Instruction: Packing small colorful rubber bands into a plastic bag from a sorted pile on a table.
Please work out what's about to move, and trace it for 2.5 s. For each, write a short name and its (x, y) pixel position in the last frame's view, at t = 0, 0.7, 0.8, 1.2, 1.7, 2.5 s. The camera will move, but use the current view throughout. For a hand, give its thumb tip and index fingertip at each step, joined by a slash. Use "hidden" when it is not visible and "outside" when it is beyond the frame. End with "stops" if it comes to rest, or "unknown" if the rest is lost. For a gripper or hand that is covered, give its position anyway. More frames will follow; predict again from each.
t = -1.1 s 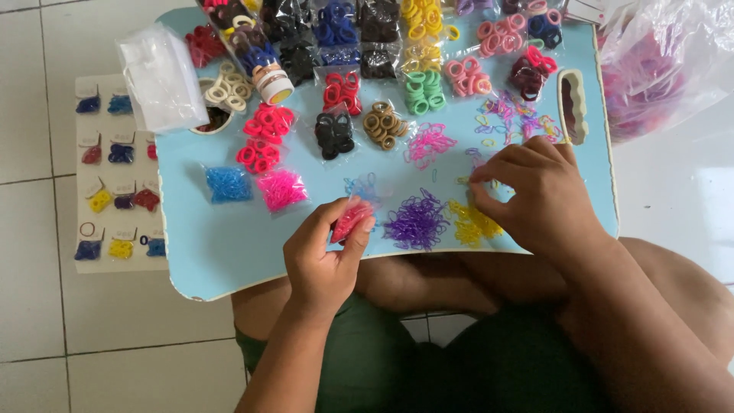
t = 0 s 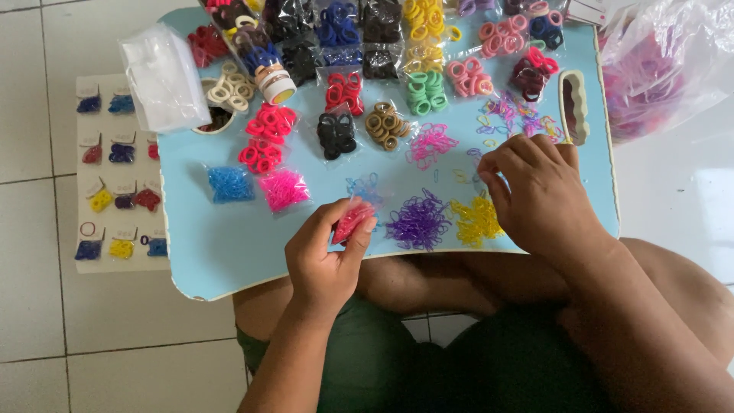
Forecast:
right hand: (484, 173)/(487, 170) (522, 175)/(519, 163) (514, 178)/(508, 165) (504, 177)/(501, 173) (451, 195)/(440, 188) (458, 195)/(437, 196)

